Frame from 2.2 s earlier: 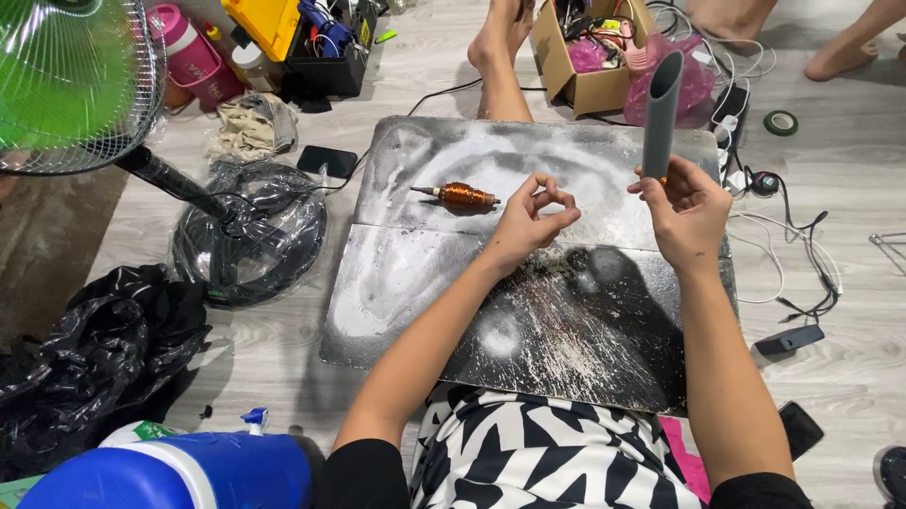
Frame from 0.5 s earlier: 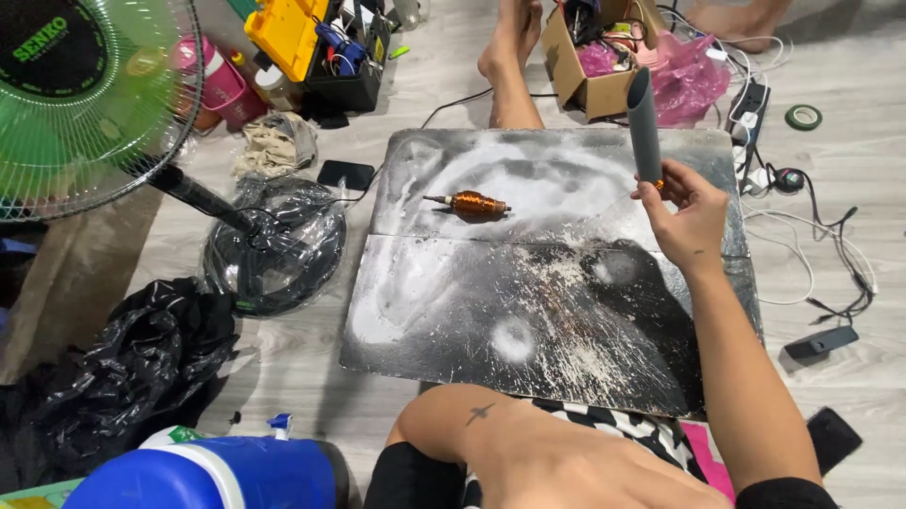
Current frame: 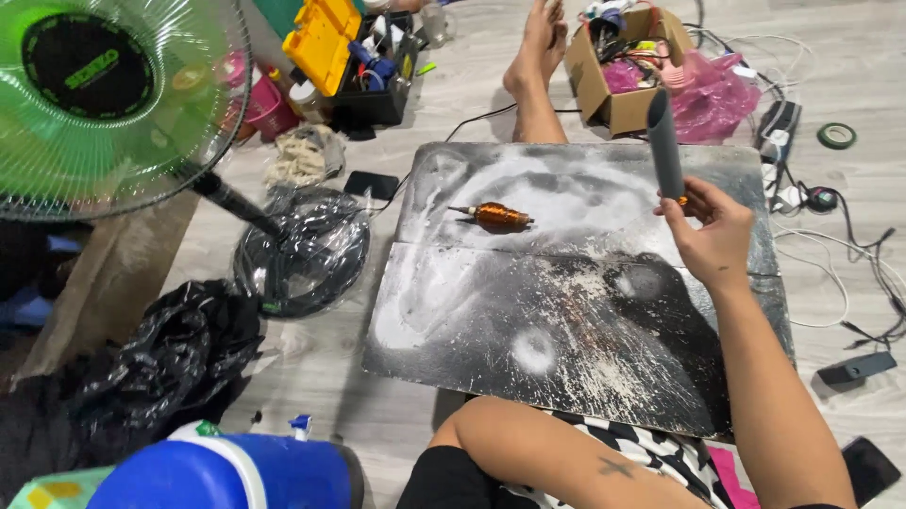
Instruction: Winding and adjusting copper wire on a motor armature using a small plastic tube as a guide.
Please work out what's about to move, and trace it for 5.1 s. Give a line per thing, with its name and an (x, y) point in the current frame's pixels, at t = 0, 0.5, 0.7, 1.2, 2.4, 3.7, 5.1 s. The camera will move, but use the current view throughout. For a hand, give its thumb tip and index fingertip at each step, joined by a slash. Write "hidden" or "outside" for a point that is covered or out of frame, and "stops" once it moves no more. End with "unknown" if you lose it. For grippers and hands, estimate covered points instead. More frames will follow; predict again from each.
grey plastic tube with copper wire coil: (665, 151) (648, 154) (609, 157) (598, 190) (591, 217) stops
right hand: (664, 201)/(675, 177) (652, 204)/(664, 179) (638, 210)/(645, 197) (636, 216)/(645, 193) (622, 208)/(624, 178) (629, 206)/(630, 207) (610, 222)/(616, 222)

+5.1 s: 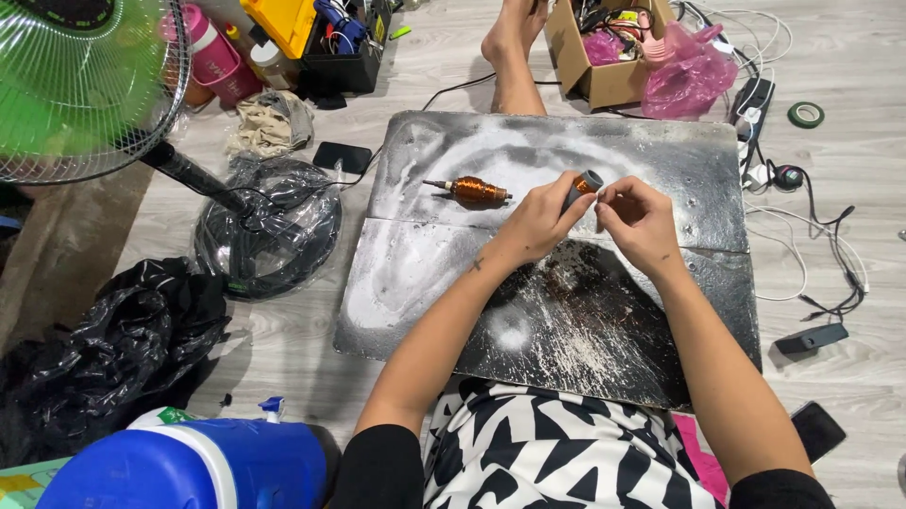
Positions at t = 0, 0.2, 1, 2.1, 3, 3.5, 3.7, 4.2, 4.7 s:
grey plastic tube with copper wire coil: (573, 198) (574, 198) (563, 187) (559, 192) (544, 211) (548, 212) (548, 193) (550, 244) (539, 206)
left hand: (590, 190)/(588, 192) (590, 192)/(585, 195) (584, 185)/(578, 197) (578, 183)/(574, 203) (559, 219)/(560, 208) (562, 218)/(549, 212) (561, 198)/(551, 194) (563, 253)/(550, 252) (550, 207)/(542, 211)
right hand: (598, 205)/(603, 205) (601, 203)/(612, 195) (598, 203)/(609, 179) (592, 200)/(594, 199) (582, 210)/(580, 206) (579, 218)/(577, 216) (583, 212)/(581, 211) (584, 219)/(579, 218) (573, 225)/(573, 224)

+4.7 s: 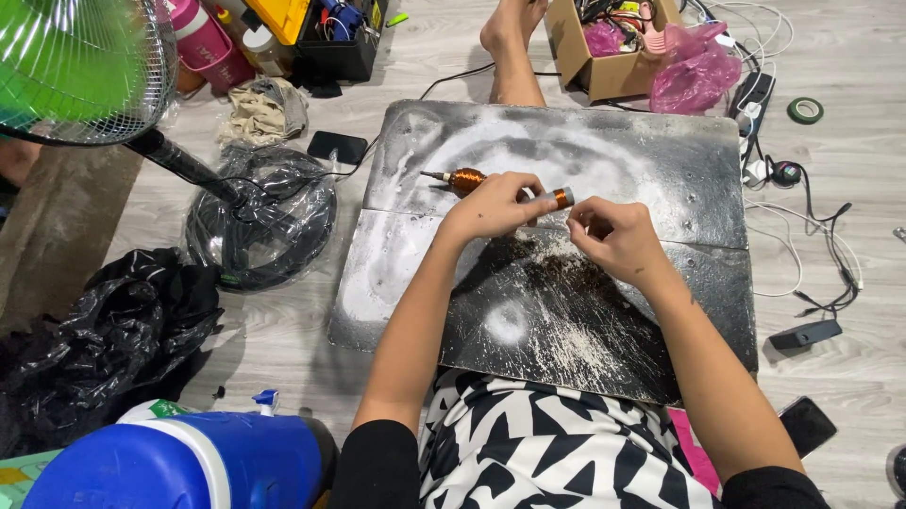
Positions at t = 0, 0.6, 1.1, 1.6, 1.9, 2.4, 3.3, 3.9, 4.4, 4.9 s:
grey plastic tube with copper wire coil: (538, 202) (545, 232) (541, 205) (542, 180) (538, 172) (525, 178) (532, 194) (532, 192) (536, 195) (532, 187)
left hand: (549, 204)/(540, 207) (553, 236)/(549, 241) (559, 208)/(556, 199) (574, 175)/(560, 197) (568, 168)/(563, 186) (552, 162)/(555, 157) (555, 158)/(560, 167) (554, 156)/(559, 161) (563, 165)/(568, 170) (560, 164)/(562, 173)
right hand: (571, 222)/(571, 221) (582, 218)/(575, 213) (579, 223)/(580, 222) (588, 209)/(586, 202) (597, 204)/(590, 193) (598, 197)/(593, 198) (596, 201)/(590, 202) (584, 216)/(577, 213) (585, 209)/(581, 206) (590, 205)/(587, 205)

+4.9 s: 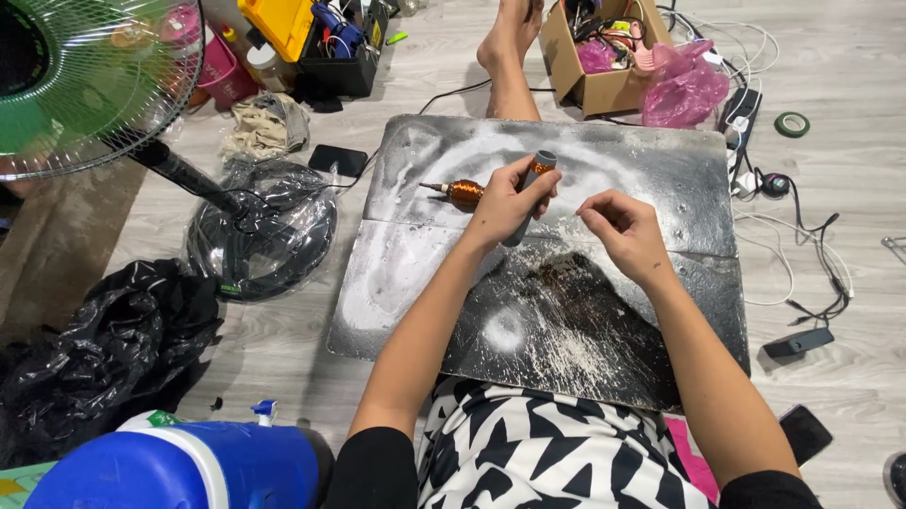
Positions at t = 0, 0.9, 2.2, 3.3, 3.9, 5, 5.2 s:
grey plastic tube with copper wire coil: (528, 195) (530, 189) (533, 195) (531, 195) (506, 181) (479, 173) (474, 173)
left hand: (555, 172)/(557, 182) (556, 190)/(558, 163) (561, 199)/(562, 172) (557, 198)/(561, 181) (532, 179)/(535, 159) (511, 165)/(511, 145) (504, 165)/(503, 146)
right hand: (585, 212)/(582, 213) (592, 205)/(594, 207) (585, 225)/(581, 197) (581, 224)/(588, 205) (599, 223)/(602, 193) (578, 226)/(582, 211) (578, 226)/(580, 207)

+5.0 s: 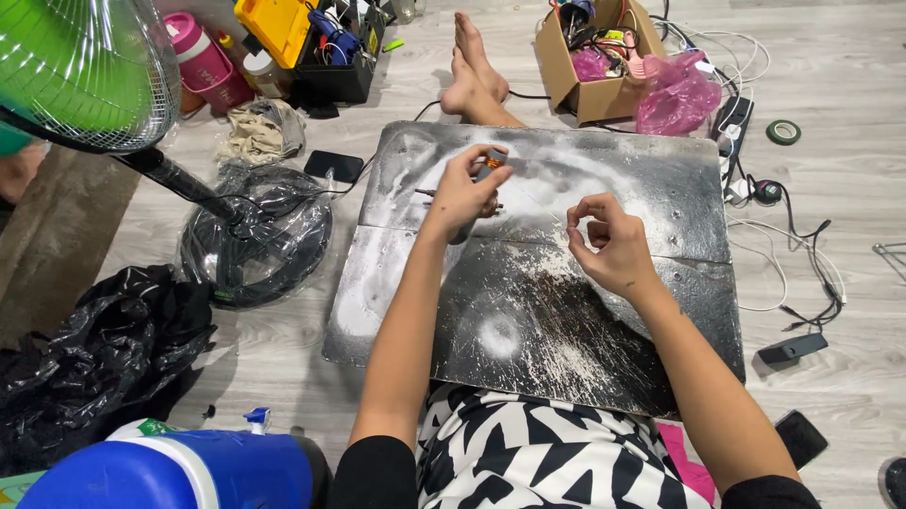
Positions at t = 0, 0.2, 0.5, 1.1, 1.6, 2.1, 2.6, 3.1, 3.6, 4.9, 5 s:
grey plastic tube with copper wire coil: (477, 178) (472, 178) (490, 184) (537, 214) (539, 215) (542, 238) (534, 212) (537, 233) (538, 244) (525, 207) (524, 208)
left hand: (509, 170)/(508, 151) (502, 170)/(501, 151) (518, 180)/(517, 159) (558, 228)/(564, 195) (556, 227)/(563, 207) (557, 249)/(552, 240) (552, 224)/(545, 213) (555, 243)/(540, 240) (557, 259)/(552, 255) (544, 216)/(538, 217) (540, 219)/(534, 225)
right hand: (576, 231)/(580, 216) (575, 231)/(577, 212) (566, 231)/(570, 205) (575, 219)/(575, 220) (582, 223)/(578, 221) (575, 226)/(576, 225) (571, 224)/(571, 224) (567, 234)/(567, 234) (573, 227)/(568, 224) (563, 238)/(561, 237) (567, 235)/(565, 232)

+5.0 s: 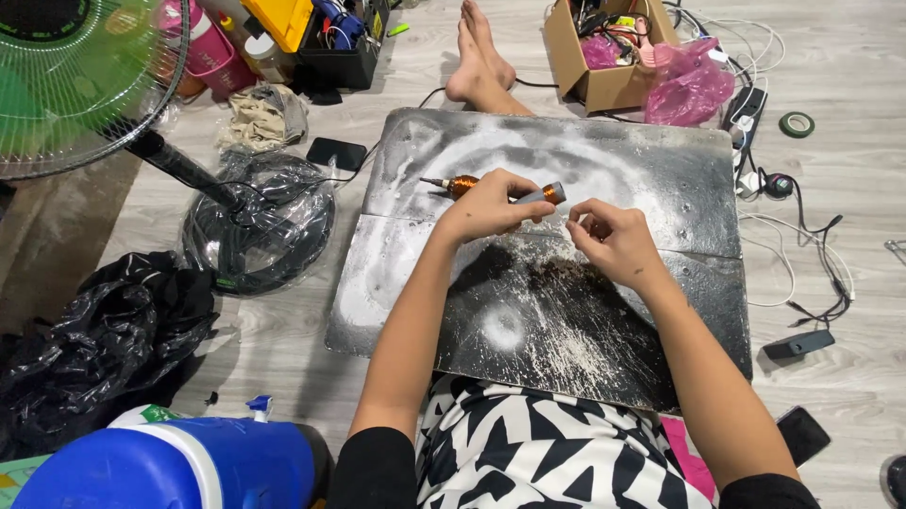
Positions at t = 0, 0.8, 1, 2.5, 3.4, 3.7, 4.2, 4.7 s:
grey plastic tube with copper wire coil: (529, 199) (533, 215) (534, 221) (536, 224) (541, 206) (543, 221) (545, 227) (540, 205)
left hand: (546, 211)/(539, 217) (548, 224)/(543, 226) (551, 230)/(554, 223) (550, 235)/(557, 229) (554, 215)/(557, 221) (559, 232)/(564, 231) (567, 239)/(550, 245) (557, 218)/(557, 207)
right hand: (572, 228)/(571, 225) (574, 244)/(569, 244) (576, 238)/(565, 234) (579, 229)/(570, 228) (581, 223)/(579, 220) (583, 224)/(580, 223) (579, 230)/(577, 230) (580, 221)/(574, 219)

